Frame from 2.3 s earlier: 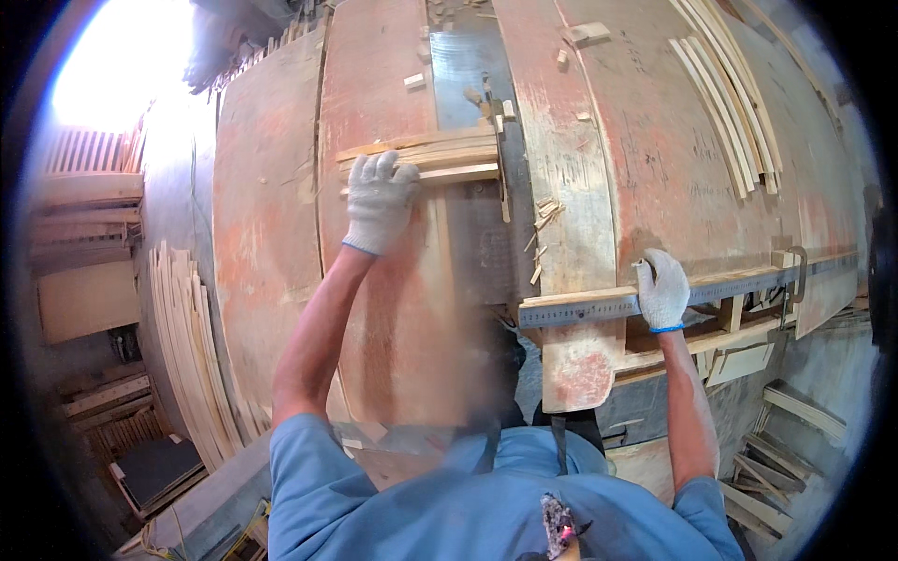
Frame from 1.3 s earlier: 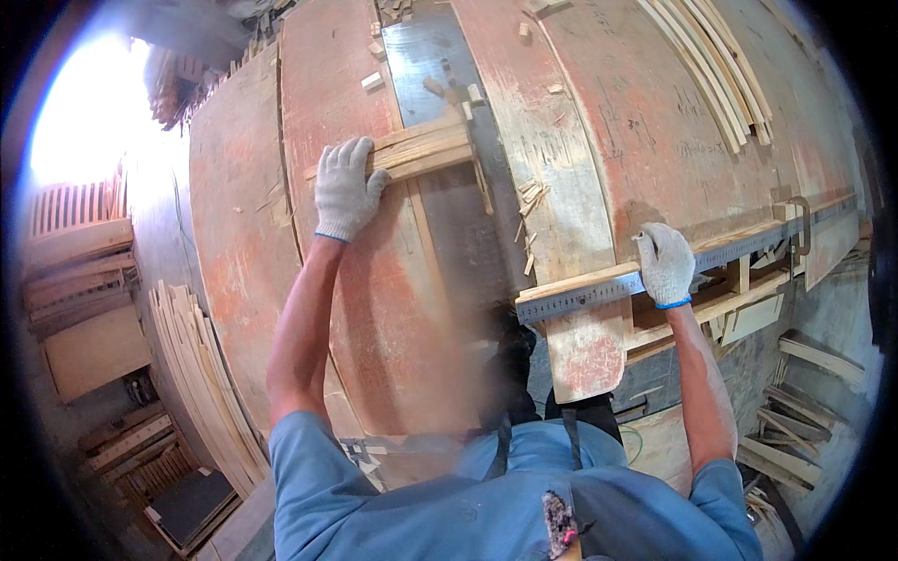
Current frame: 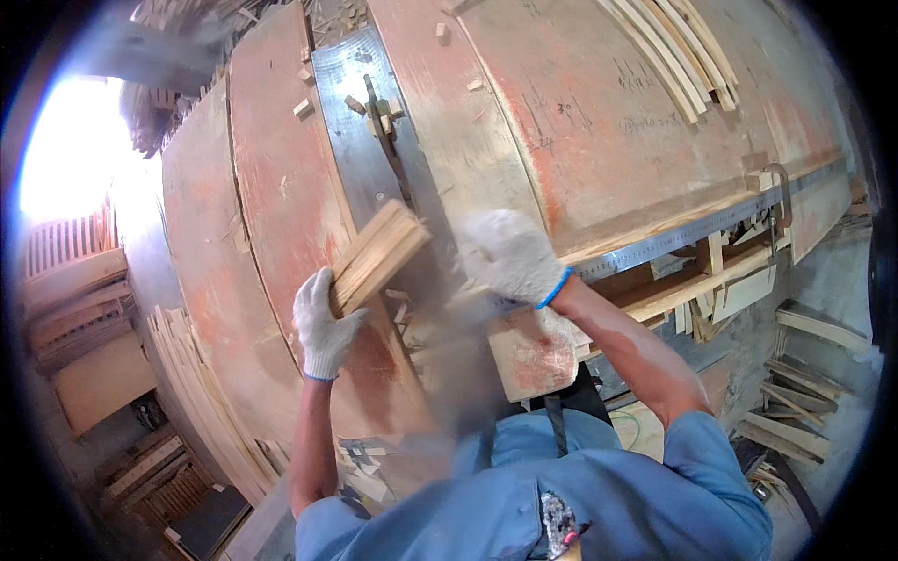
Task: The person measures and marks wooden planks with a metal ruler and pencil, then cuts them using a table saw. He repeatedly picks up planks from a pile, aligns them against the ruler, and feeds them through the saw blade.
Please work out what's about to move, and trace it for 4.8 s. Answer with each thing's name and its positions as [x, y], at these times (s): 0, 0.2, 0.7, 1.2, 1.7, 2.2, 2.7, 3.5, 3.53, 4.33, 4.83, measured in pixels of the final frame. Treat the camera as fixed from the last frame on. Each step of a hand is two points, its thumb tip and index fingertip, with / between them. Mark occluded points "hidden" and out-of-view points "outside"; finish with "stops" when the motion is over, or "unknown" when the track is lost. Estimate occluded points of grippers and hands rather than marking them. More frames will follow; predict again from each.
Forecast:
bundle of short wooden slats: [376, 258] [446, 247] [448, 262] [444, 262] [439, 219] [439, 208] [436, 196] [436, 194] [436, 193] [429, 186] [407, 176]
left hand: [361, 312]/[328, 271] [414, 290]/[397, 241] [426, 300]/[407, 253] [408, 309]/[387, 258] [380, 279]/[353, 227] [373, 264]/[351, 209] [368, 254]/[345, 198] [365, 253]/[343, 198] [365, 252]/[343, 197] [369, 240]/[347, 186] [373, 226]/[350, 172]
right hand: [464, 267]/[462, 232] [489, 248]/[489, 190] [485, 85]/[480, 86] [493, 254]/[489, 222] [493, 226]/[498, 172] [506, 210]/[510, 196] [503, 195]/[506, 186] [501, 204]/[501, 182] [501, 204]/[502, 181] [479, 196]/[485, 144] [472, 183]/[455, 136]

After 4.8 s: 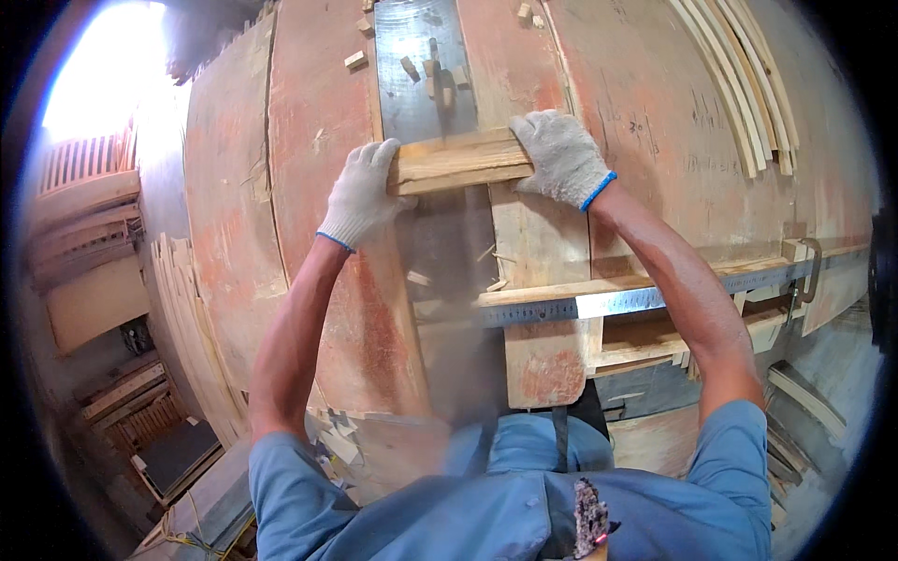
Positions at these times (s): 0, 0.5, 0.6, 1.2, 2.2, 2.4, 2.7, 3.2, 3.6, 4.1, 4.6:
bundle of short wooden slats: [460, 161] [456, 148] [458, 140] [557, 105] outside stops
bunch of stubby wooden slat ends: hidden hidden hidden [387, 188] [387, 181] [394, 157] [440, 330] [452, 402] hidden hidden hidden
sliding saw tabletop with metal ruler: [662, 161] [662, 161] [662, 161] [662, 161] [675, 130] [669, 127] [688, 132] [708, 133] [693, 86] [693, 91] [703, 100]
left hand: [407, 202]/[394, 141] [405, 185]/[392, 126] [406, 180]/[392, 124] [395, 223]/[352, 182] [398, 207]/[353, 172] [417, 181]/[368, 160] [460, 357]/[427, 334] [455, 410]/[461, 401] [468, 372]/[472, 377] [479, 386]/[482, 388] [448, 414]/[451, 416]
right hand: [521, 180]/[516, 127] [517, 144]/[518, 118] [517, 148]/[518, 114] [577, 133]/[579, 87] [613, 215]/[633, 181] [611, 233]/[623, 210] [629, 190]/[632, 183] [623, 169]/[633, 163] [608, 158]/[614, 164] [610, 162]/[615, 167] [587, 174]/[592, 182]

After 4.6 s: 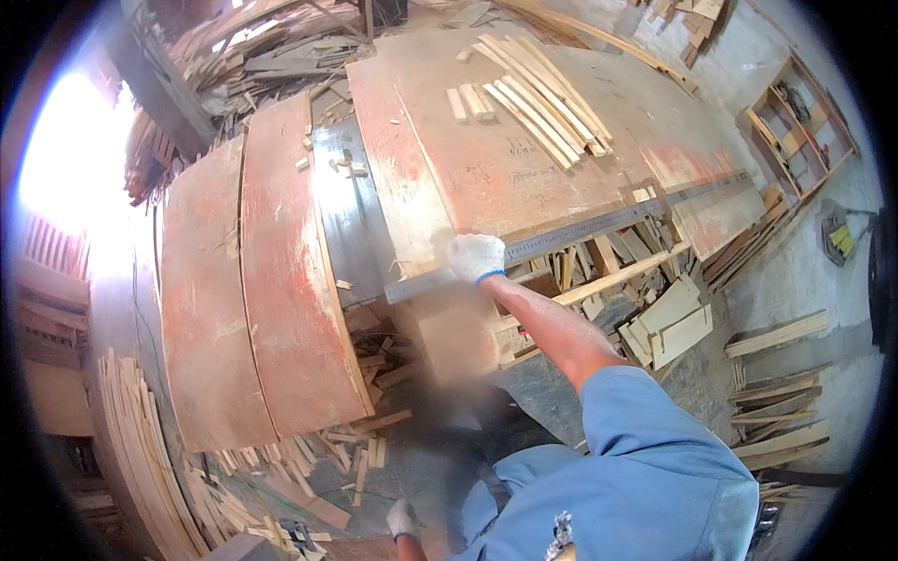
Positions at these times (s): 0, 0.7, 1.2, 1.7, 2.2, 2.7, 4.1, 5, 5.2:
sliding saw tabletop with metal ruler: [516, 171] [522, 166] [509, 174] [514, 184] stops
left hand: [406, 497]/[410, 500] [457, 362]/[444, 345] [472, 340]/[462, 323] [472, 339]/[463, 323] [477, 334]/[467, 321] [485, 326]/[472, 329] [472, 343]/[458, 328] stops
right hand: [451, 249]/[458, 256] [515, 184]/[520, 185] [557, 149]/[567, 155] [568, 140]/[571, 144] [585, 125]/[598, 122] [577, 140]/[591, 136] [604, 129]/[620, 135] [588, 144]/[593, 154] [586, 145]/[593, 153]

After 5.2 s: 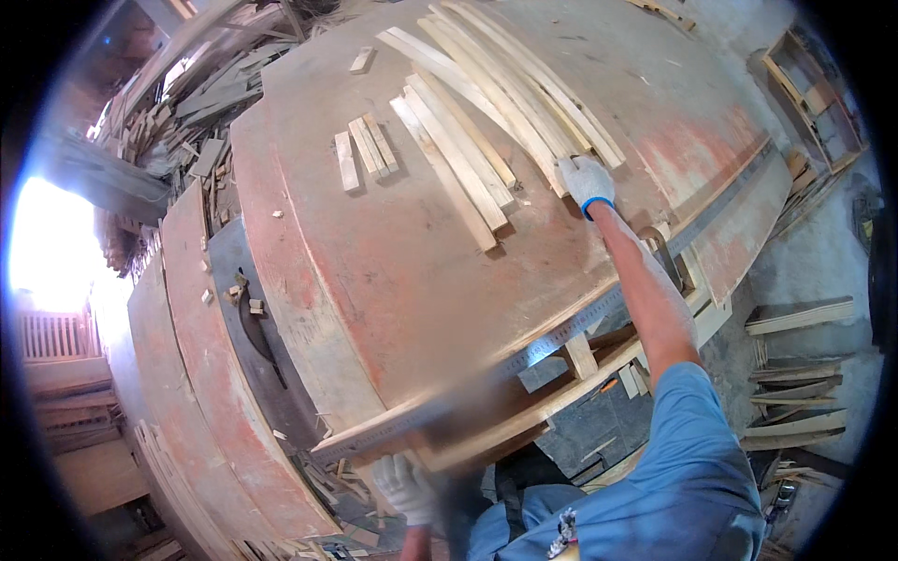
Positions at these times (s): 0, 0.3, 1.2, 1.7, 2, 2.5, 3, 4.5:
sliding saw tabletop with metal ruler: [457, 261] [457, 261] [457, 261] [457, 261] [457, 261] [457, 261] [437, 273] [249, 444]
bunch of long wooden slats: [514, 91] [514, 90] [505, 89] [496, 86] [496, 85] [505, 75] [367, 237] hidden
left hand: [417, 471]/[401, 458] [419, 470]/[402, 458] [419, 469]/[403, 456] [421, 470]/[404, 458] [421, 471]/[403, 458] [424, 464]/[410, 457] [440, 454]/[422, 436] outside
right hand: [559, 161]/[572, 165] [557, 154]/[575, 151] [532, 190]/[558, 166] [530, 193]/[550, 160] [532, 193]/[550, 162] [545, 156]/[562, 129] [412, 408]/[394, 384] [224, 516]/[216, 507]

